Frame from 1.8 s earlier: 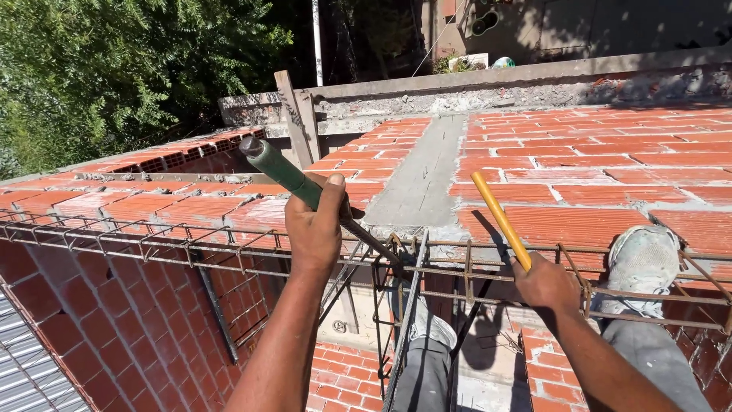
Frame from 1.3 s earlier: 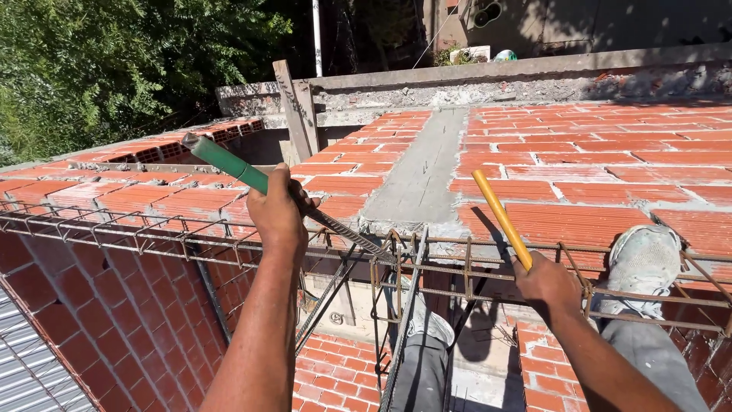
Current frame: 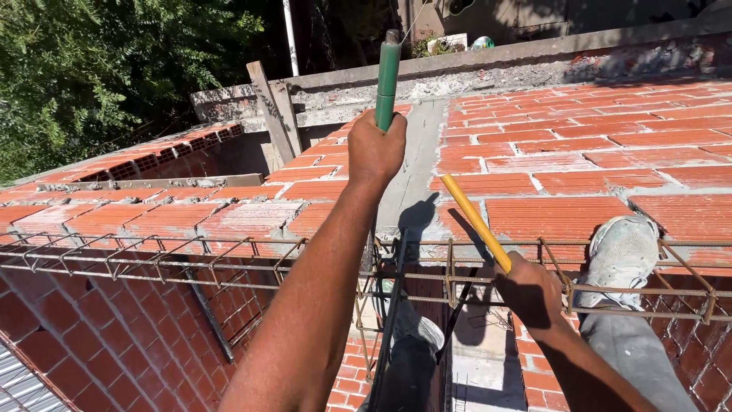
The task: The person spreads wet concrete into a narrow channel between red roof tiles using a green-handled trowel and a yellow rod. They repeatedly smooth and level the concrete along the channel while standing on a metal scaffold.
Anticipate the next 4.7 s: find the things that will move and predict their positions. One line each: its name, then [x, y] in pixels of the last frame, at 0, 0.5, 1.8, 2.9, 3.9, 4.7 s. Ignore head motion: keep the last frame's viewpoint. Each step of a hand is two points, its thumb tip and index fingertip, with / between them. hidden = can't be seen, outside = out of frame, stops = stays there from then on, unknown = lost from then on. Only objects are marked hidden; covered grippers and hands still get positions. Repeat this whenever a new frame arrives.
green-handled rebar bending tool: [382, 133] [382, 116] [409, 118] [417, 128] [444, 154] [296, 179]
left hand: [399, 120]/[395, 135] [399, 104]/[383, 118] [420, 110]/[415, 123] [432, 114]/[422, 130] [466, 145]/[456, 151] [303, 136]/[301, 159]
right hand: [497, 270]/[507, 267] [493, 263]/[508, 272] [497, 262]/[516, 280] [498, 266]/[507, 269] [490, 277]/[496, 271] [496, 260]/[503, 264]

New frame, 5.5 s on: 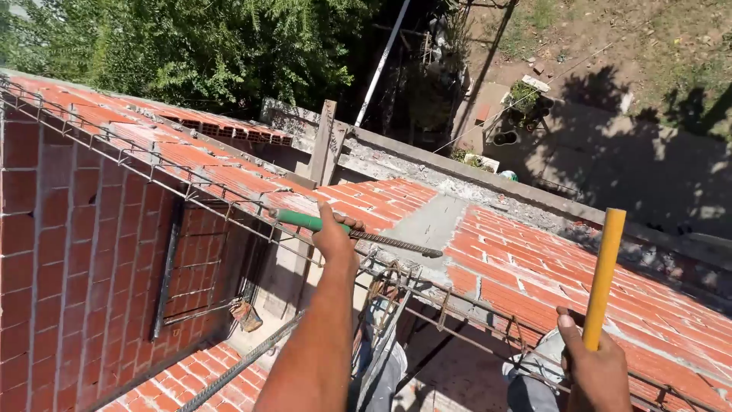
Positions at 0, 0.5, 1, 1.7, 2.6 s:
green-handled rebar bending tool: [349, 232] [681, 393] [534, 367] [513, 367] [727, 317]
yellow rod: [592, 338] [607, 340] [627, 344] [547, 341] outside
left hand: [323, 203]/[339, 222] [709, 409]/[688, 378] [555, 340]/[541, 345] [546, 380]/[500, 314] outside

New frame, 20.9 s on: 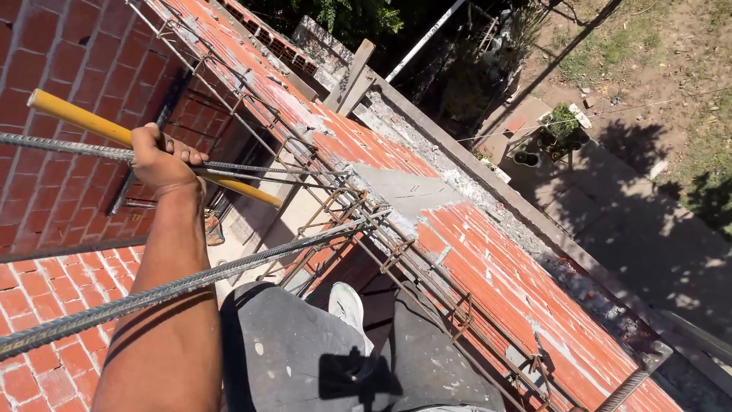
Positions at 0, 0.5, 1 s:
yellow rod: [154, 148] [145, 149] [220, 184]
left hand: [156, 131]/[163, 152] [149, 137]/[156, 155] [166, 157]/[172, 167]

